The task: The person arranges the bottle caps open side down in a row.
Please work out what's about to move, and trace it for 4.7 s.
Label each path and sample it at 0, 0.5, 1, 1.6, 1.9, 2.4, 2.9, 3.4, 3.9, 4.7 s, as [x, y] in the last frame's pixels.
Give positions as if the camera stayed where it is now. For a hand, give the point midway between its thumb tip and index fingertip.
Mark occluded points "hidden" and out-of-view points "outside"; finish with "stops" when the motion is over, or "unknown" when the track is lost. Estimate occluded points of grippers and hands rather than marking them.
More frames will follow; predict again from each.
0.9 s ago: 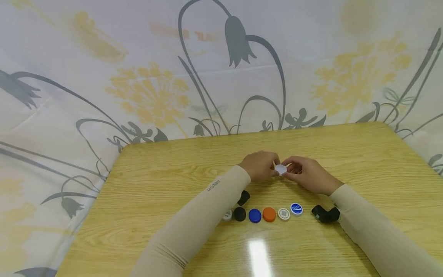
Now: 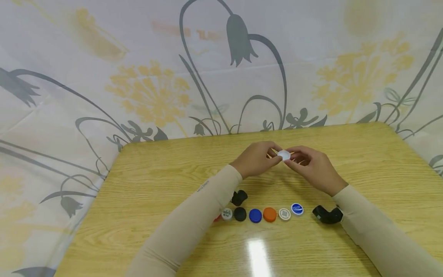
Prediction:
white bottle cap with green logo: [284, 155] [284, 155] [281, 159] [282, 160] [283, 159] [282, 159] [285, 165] [303, 184] [311, 201] [312, 209]
left hand: [283, 157] [282, 155] [280, 159] [281, 163] [281, 162] [281, 161] [283, 168] [301, 187] [307, 204] [308, 211]
right hand: [285, 157] [285, 157] [284, 156] [284, 158] [285, 157] [283, 157] [286, 165] [304, 184] [313, 200] [312, 208]

